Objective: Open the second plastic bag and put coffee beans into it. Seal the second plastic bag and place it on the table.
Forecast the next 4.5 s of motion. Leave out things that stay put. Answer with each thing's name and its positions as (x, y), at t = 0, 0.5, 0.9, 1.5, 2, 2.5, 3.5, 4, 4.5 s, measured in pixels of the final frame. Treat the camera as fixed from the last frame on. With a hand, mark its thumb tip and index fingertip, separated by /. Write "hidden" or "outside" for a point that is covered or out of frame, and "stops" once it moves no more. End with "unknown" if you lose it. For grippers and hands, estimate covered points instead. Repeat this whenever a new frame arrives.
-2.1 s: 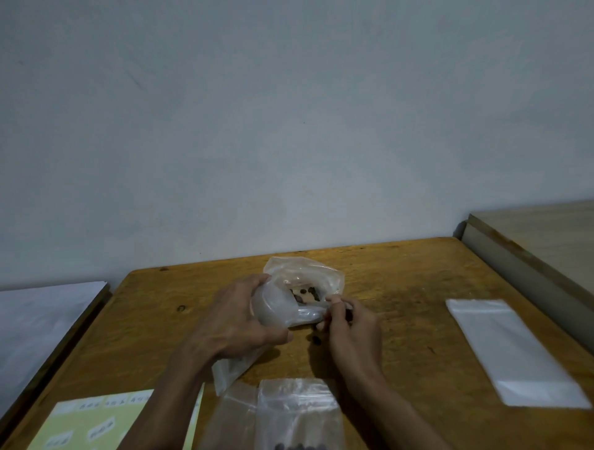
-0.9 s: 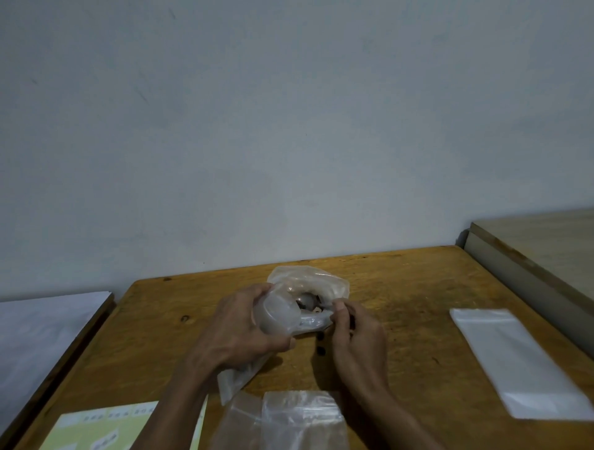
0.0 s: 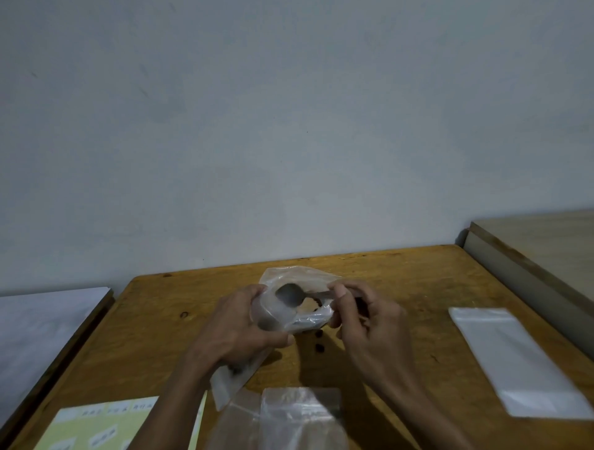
metal spoon: (314, 295) (323, 304) (323, 304) (323, 304) (323, 304) (323, 304) (323, 304) (323, 304) hidden
clear zip pouch: (252, 348) (245, 340) (271, 286) (276, 332) (221, 445) (246, 435) stops
clear zip pouch: (516, 360) (516, 360) (516, 360) (516, 360) (516, 360) (516, 360) (511, 356) (536, 343) (348, 344)
left hand: (292, 338)/(267, 278) (288, 334)/(257, 269) (277, 285)/(251, 234) (268, 292)/(273, 284) (228, 342)/(232, 339) (231, 387)/(218, 354) (484, 343)/(456, 325) (507, 323)/(458, 296) (375, 309)/(358, 281)
right hand: (338, 289)/(327, 286) (335, 296)/(345, 282) (294, 256)/(296, 257) (288, 292)/(287, 289) (267, 335)/(260, 347) (252, 379)/(260, 352) (509, 349)/(536, 323) (558, 317)/(554, 316) (397, 294)/(389, 292)

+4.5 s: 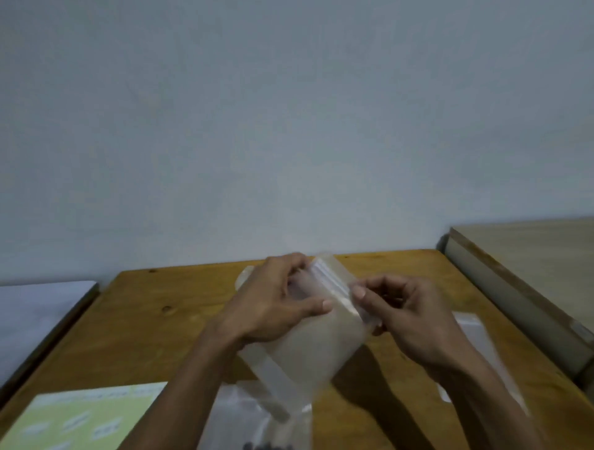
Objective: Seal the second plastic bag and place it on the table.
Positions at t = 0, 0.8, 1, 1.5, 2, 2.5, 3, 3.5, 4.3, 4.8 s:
clear zip pouch: (306, 334) (263, 261) (272, 259) (290, 260) (272, 269) (262, 295) (245, 301) (244, 324) (214, 348) (210, 360)
left hand: (337, 304)/(325, 278) (273, 238)/(277, 253) (283, 243)/(284, 258) (282, 270)/(273, 289) (290, 273)/(262, 268) (282, 336)/(274, 261) (277, 336)/(256, 256) (280, 354)/(270, 277) (268, 345)/(249, 290) (268, 354)/(249, 294)
right hand: (358, 290)/(352, 288) (284, 260)/(274, 252) (294, 257)/(280, 251) (322, 245)/(317, 251) (294, 270)/(284, 250) (264, 299)/(265, 268) (272, 289)/(271, 278) (267, 308)/(245, 312) (299, 298)/(307, 285) (307, 282)/(300, 270)

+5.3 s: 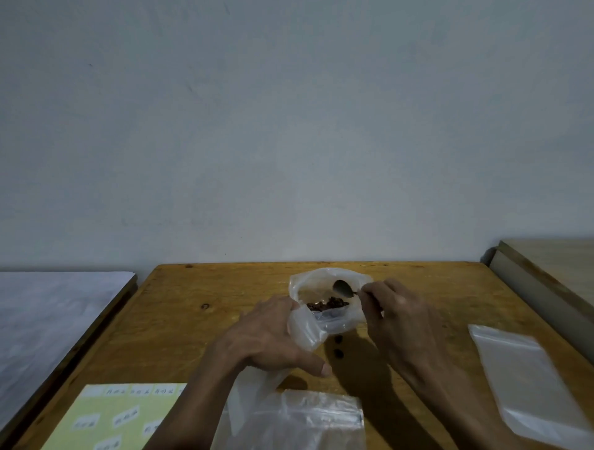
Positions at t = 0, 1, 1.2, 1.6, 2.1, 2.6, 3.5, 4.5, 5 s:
metal spoon: (353, 293) (358, 306) (355, 299) (367, 303) (352, 315) (367, 300) (353, 307) (371, 297) (363, 289)
clear zip pouch: (265, 373) (271, 362) (269, 362) (270, 364) (270, 364) (272, 364) (271, 365) (266, 359) (268, 341)
left hand: (329, 368)/(303, 302) (332, 353)/(304, 297) (330, 350)/(304, 291) (330, 355)/(305, 288) (331, 356)/(307, 288) (333, 355)/(305, 291) (332, 354)/(310, 289) (326, 350)/(303, 290) (323, 331)/(282, 269)
right hand: (364, 297)/(368, 300) (392, 304)/(386, 311) (392, 291)/(389, 303) (383, 298)/(376, 300) (371, 307)/(367, 307) (395, 292)/(388, 294) (371, 301)/(360, 303) (396, 289)/(390, 294) (385, 279)/(375, 286)

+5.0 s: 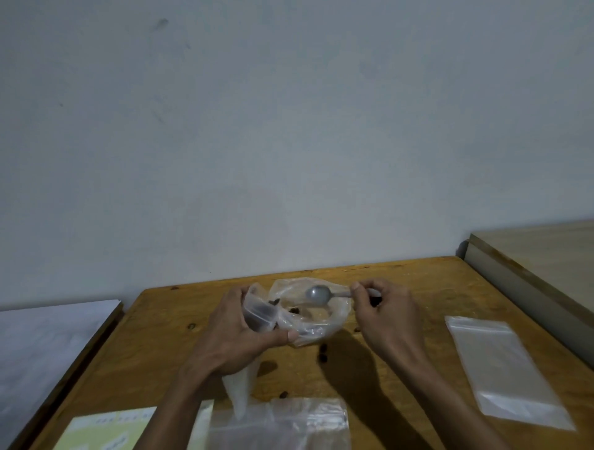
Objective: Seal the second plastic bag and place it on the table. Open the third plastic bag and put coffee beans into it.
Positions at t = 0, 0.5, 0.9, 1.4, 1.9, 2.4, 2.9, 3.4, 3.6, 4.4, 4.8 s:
metal spoon: (338, 293) hidden hidden hidden hidden (349, 318) stops
clear zip pouch: (247, 353) (265, 307) (274, 302) (273, 329) (293, 372) outside (306, 432) stops
clear zip pouch: (505, 371) (505, 371) (505, 371) (505, 371) (505, 371) (505, 371) (505, 371) (505, 371) (495, 368) (355, 323) (253, 275)
left hand: (298, 337)/(260, 282) (304, 315)/(251, 256) (253, 275)/(254, 256) (262, 280)/(255, 265) (289, 318)/(290, 321) (282, 401)/(271, 403) (347, 341)/(337, 327) (481, 352)/(452, 333) (480, 358)/(450, 332) (331, 278)/(328, 266) (268, 258)/(261, 272)
right hand: (355, 282)/(347, 290) (282, 276)/(289, 283) (301, 265)/(301, 269) (314, 257)/(309, 263) (305, 325)/(306, 326) (324, 397)/(331, 400) (365, 354)/(369, 332) (481, 349)/(517, 352) (480, 350)/(511, 342) (374, 299)/(378, 297) (263, 281)/(261, 268)

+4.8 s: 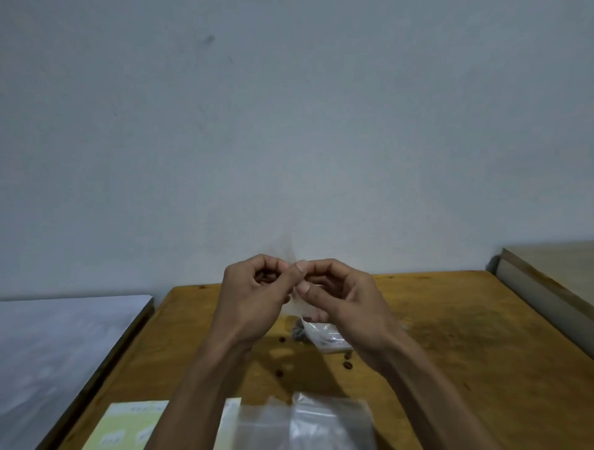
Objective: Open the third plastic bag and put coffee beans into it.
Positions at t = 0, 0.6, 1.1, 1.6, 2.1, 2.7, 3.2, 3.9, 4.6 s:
metal spoon: (377, 327) (377, 327) (377, 327) (377, 327) (377, 327) (377, 327) (377, 310) (377, 319) (372, 327)
clear zip pouch: (292, 278) (311, 298) (316, 284) (318, 285) (319, 305) (291, 344) (295, 341) (303, 345) (308, 344)
left hand: (304, 263)/(296, 276) (304, 279)/(310, 290) (306, 277)/(296, 305) (339, 296)/(310, 270) (334, 341)/(316, 273) (321, 370)/(303, 294) (331, 350)/(302, 288) (336, 356)/(311, 295) (335, 359)/(319, 304)
right hand: (298, 285)/(296, 273) (317, 288)/(310, 279) (329, 275)/(324, 284) (325, 285)/(319, 267) (326, 305)/(336, 287) (375, 331)/(384, 325) (383, 311)/(376, 307) (395, 316)/(383, 320) (400, 321)/(384, 330)

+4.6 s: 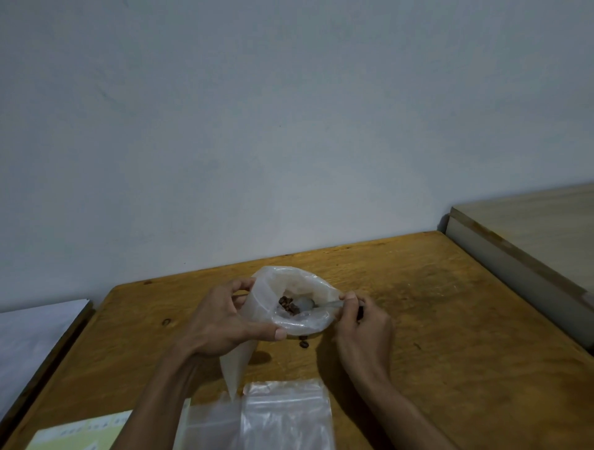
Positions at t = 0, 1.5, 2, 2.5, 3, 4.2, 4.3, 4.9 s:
metal spoon: (323, 304) (329, 287) (330, 277) (320, 280) (313, 292) (315, 308) (315, 306) (331, 294)
left hand: (284, 343)/(266, 287) (283, 334)/(259, 287) (285, 335)/(256, 286) (286, 332)/(258, 282) (283, 342)/(258, 273) (281, 340)/(267, 290) stops
right hand: (351, 293)/(337, 304) (360, 273)/(348, 277) (366, 261)/(353, 265) (346, 267)/(335, 269) (322, 300)/(314, 292) (336, 302)/(324, 308) (338, 301)/(326, 304) (358, 286)/(345, 289)

